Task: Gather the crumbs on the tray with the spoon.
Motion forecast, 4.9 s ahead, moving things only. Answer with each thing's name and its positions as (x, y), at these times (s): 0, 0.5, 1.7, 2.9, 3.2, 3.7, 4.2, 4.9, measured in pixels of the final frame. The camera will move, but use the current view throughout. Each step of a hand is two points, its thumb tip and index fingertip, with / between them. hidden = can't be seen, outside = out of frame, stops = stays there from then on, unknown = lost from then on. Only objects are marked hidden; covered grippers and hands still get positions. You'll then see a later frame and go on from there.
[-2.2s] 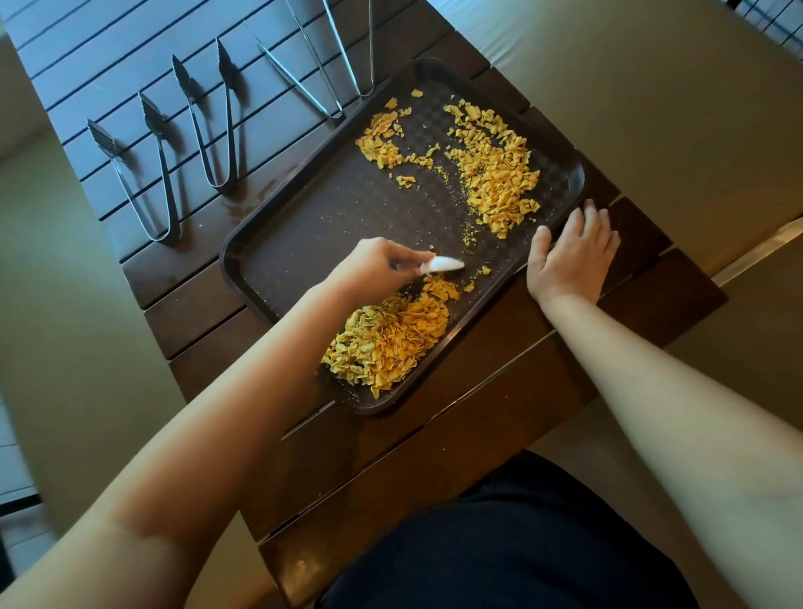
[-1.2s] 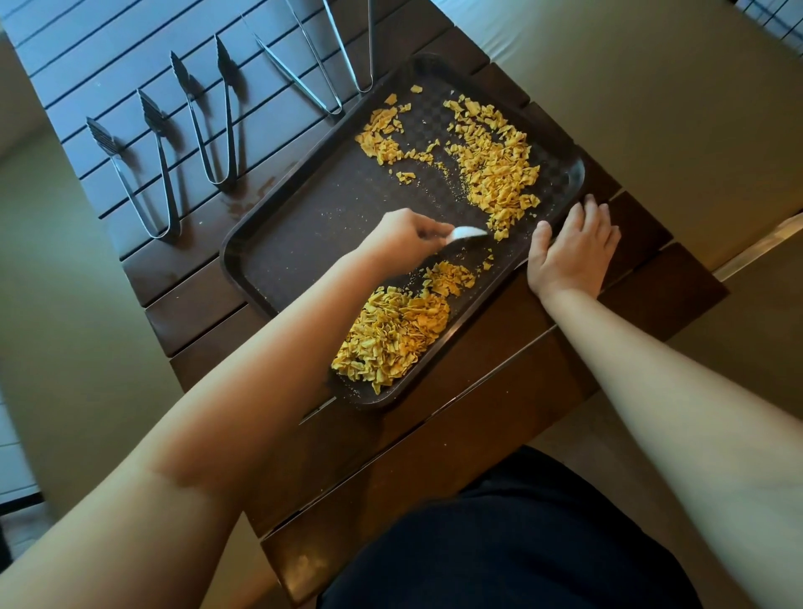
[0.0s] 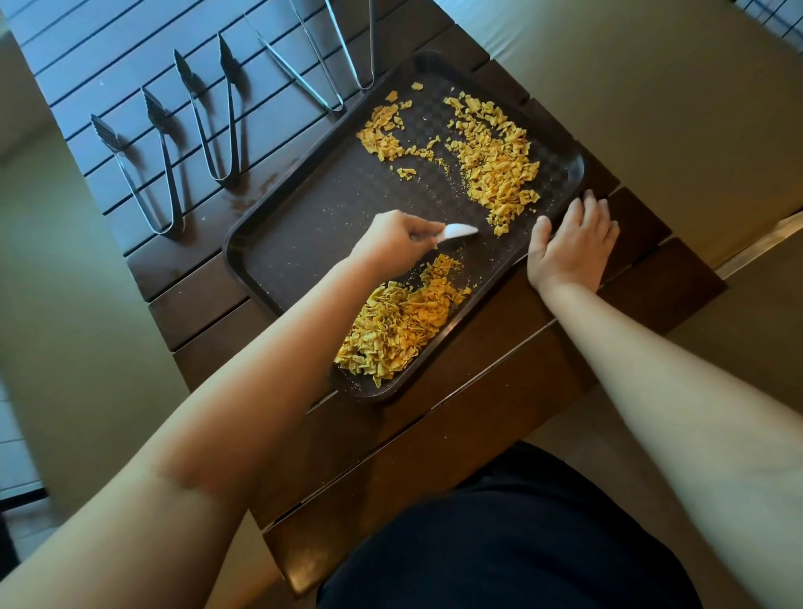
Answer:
white plastic spoon: (450, 231) (476, 246) (432, 249) (464, 169) (472, 215) (467, 213) (477, 218) (446, 256)
left hand: (434, 240)/(441, 229) (460, 247)/(466, 239) (417, 254)/(423, 244) (444, 176)/(451, 166) (448, 218)/(459, 211) (448, 217)/(456, 209) (459, 223)/(471, 215) (428, 256)/(439, 249)

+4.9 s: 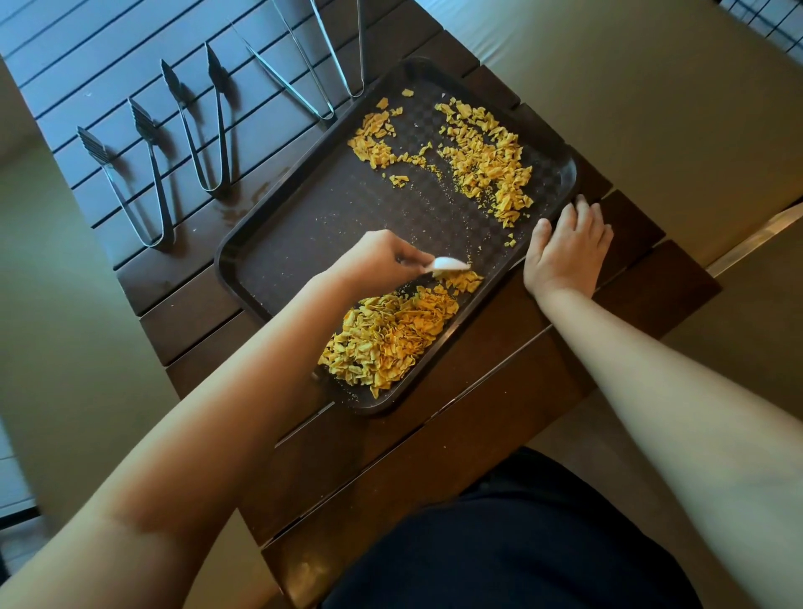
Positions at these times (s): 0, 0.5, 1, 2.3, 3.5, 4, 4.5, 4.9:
white plastic spoon: (442, 264) (466, 259) (467, 256) (442, 264) (513, 200) (471, 194) (465, 247) (469, 206)
yellow crumbs: (385, 337) (392, 332) (393, 331) (393, 331) (412, 328) (398, 329) (394, 328) (403, 328)
left hand: (423, 263)/(434, 256) (452, 249)/(462, 243) (452, 254)/(459, 246) (424, 264)/(433, 256) (491, 206)/(499, 196) (453, 197)/(460, 186) (449, 233)/(462, 223) (450, 213)/(462, 195)

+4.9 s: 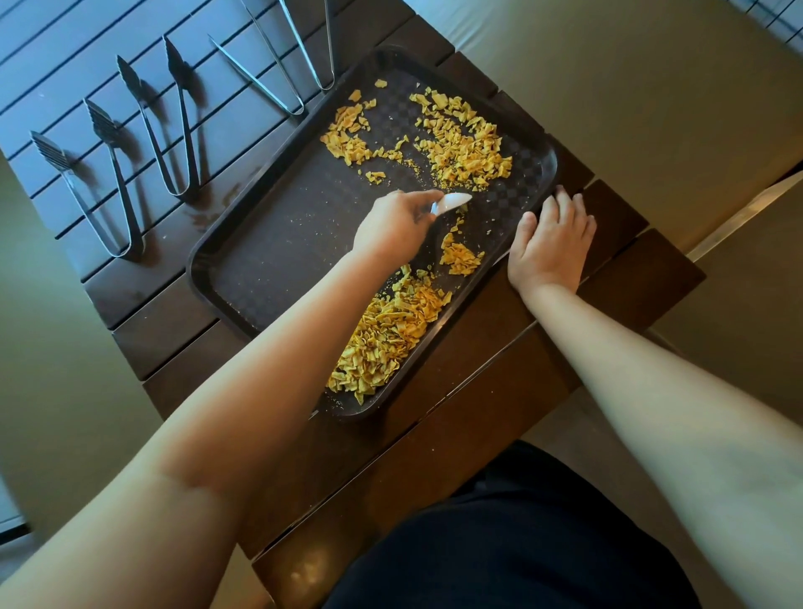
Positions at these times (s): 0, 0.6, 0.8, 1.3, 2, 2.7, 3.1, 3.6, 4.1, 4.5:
white plastic spoon: (448, 202) (477, 209) (456, 252) (453, 226) (442, 254) (433, 273) (405, 281) (392, 274) (417, 306) (393, 310)
yellow crumbs: (386, 330) (395, 330) (382, 331) (391, 327) (383, 331) (382, 339) (374, 342) (372, 339) (383, 348) (381, 346)
left hand: (429, 210)/(441, 190) (456, 217)/(468, 201) (438, 255)/(450, 242) (436, 230)/(447, 214) (423, 259)/(431, 247) (418, 269)/(430, 254) (386, 281)/(398, 265) (376, 272)/(385, 256) (391, 307)/(409, 289) (367, 313)/(382, 293)

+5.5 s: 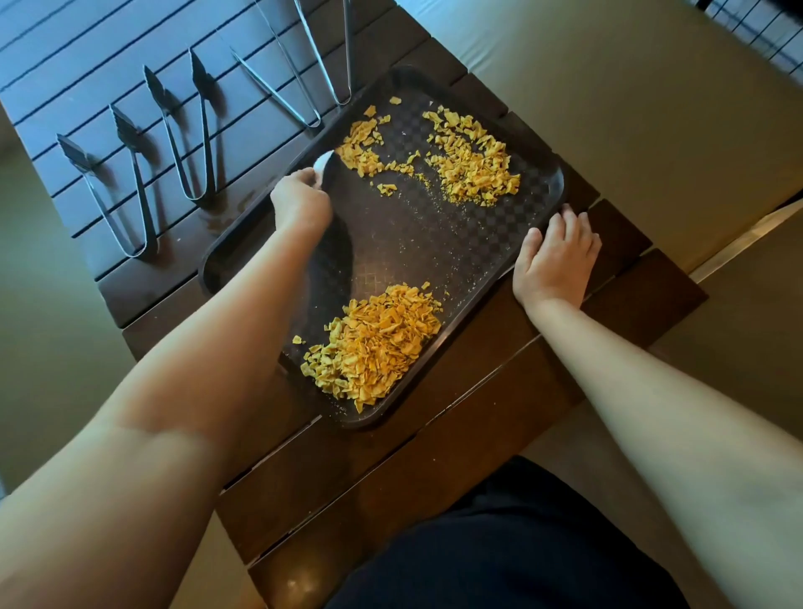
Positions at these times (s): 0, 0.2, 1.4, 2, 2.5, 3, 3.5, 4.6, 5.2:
white plastic spoon: (320, 166) (347, 160) (376, 192) (362, 213) (407, 285) (408, 253) (376, 197) (405, 306) (419, 274)
left hand: (315, 189)/(317, 171) (339, 179)/(340, 163) (360, 205)/(366, 187) (351, 229)/(355, 213) (380, 281)/(390, 264) (393, 260)/(398, 246) (369, 219)/(371, 202) (385, 303)/(400, 291) (396, 271)/(410, 258)

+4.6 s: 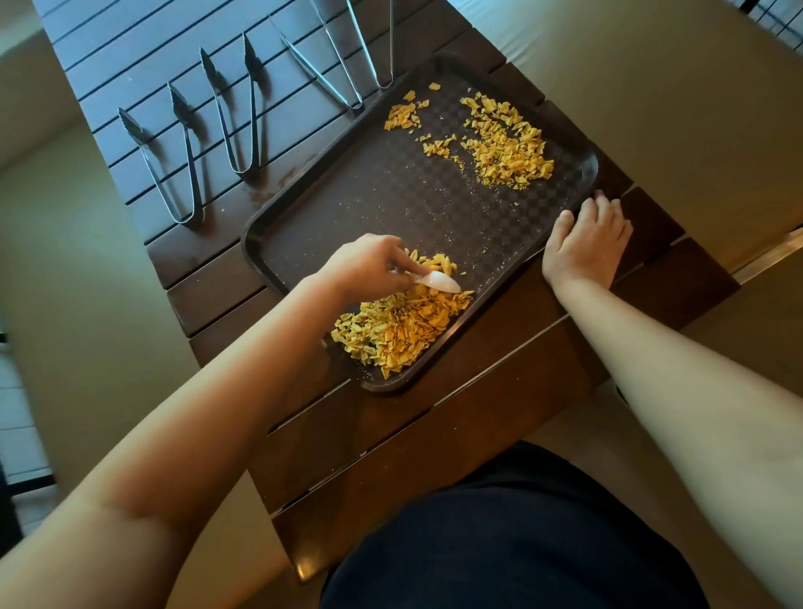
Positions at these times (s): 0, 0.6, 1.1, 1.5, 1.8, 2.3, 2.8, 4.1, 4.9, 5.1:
white plastic spoon: (434, 280) (450, 249) (458, 220) (462, 140) (483, 161) (462, 149) (487, 172) (452, 176) (507, 202) (530, 186)
yellow crumbs: (400, 320) (401, 316) (402, 312) (404, 312) (403, 314) (403, 313) (406, 312) (402, 313) (408, 313) (418, 314)
left hand: (416, 276)/(430, 266) (428, 245)/(442, 234) (434, 219)/(448, 205) (440, 151)/(452, 131) (467, 165)/(473, 157) (456, 156)/(457, 151) (474, 177)/(477, 170) (442, 182)/(446, 175) (494, 196)/(501, 192) (519, 186)/(524, 180)
right hand: (571, 210)/(590, 201) (569, 211)/(590, 200) (569, 208)/(594, 197) (570, 203)/(605, 171) stops

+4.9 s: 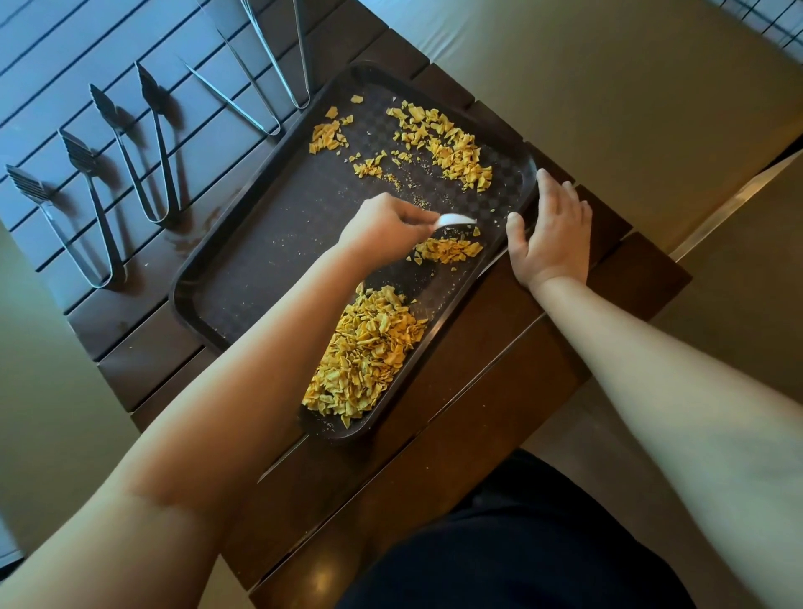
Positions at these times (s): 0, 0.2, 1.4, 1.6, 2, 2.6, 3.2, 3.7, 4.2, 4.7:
white plastic spoon: (448, 220) (470, 199) (454, 200) (449, 233) (389, 196) (431, 201) (462, 234) (419, 215) (409, 226) (403, 245)
left hand: (433, 217)/(441, 209) (457, 203)/(463, 193) (439, 209)/(445, 197) (431, 240)/(436, 228) (380, 205)/(382, 195) (416, 212)/(421, 199) (442, 232)/(452, 222) (402, 220)/(409, 208) (388, 228)/(396, 218) (386, 251)/(394, 239)

